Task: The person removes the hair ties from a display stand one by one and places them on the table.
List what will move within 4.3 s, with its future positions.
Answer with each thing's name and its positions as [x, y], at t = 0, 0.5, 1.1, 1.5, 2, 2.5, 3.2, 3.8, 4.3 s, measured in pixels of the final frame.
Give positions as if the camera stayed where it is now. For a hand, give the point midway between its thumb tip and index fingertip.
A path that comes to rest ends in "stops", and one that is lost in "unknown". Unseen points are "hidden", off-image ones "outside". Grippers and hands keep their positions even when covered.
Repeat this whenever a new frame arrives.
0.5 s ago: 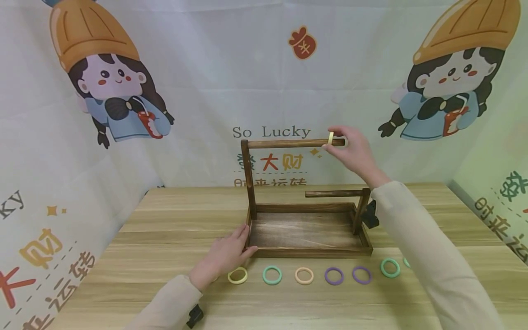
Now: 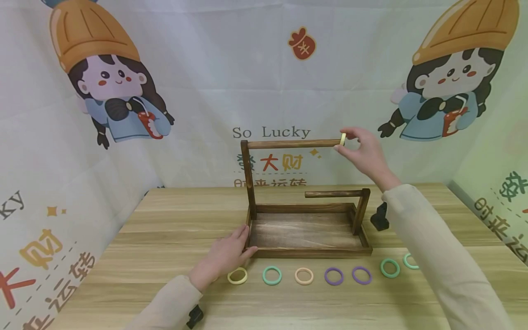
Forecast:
yellow hair tie: [343, 140] [356, 142] [370, 157] [381, 172] [398, 187] [416, 202] [434, 223] [438, 244] [438, 257]
right hand: [326, 141] [338, 144] [353, 156] [363, 169] [379, 182] [397, 197] [413, 215] [416, 236] [416, 247]

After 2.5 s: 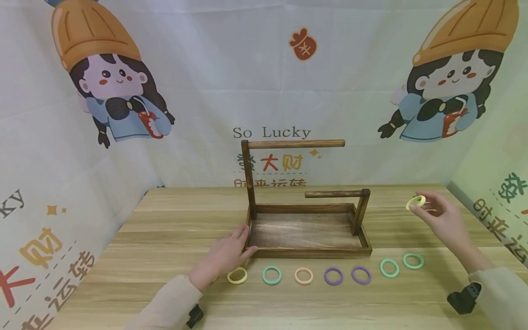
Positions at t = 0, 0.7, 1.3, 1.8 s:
yellow hair tie: [416, 203] [434, 223] [437, 244] [437, 258]
right hand: [397, 198] [413, 216] [415, 237] [415, 247]

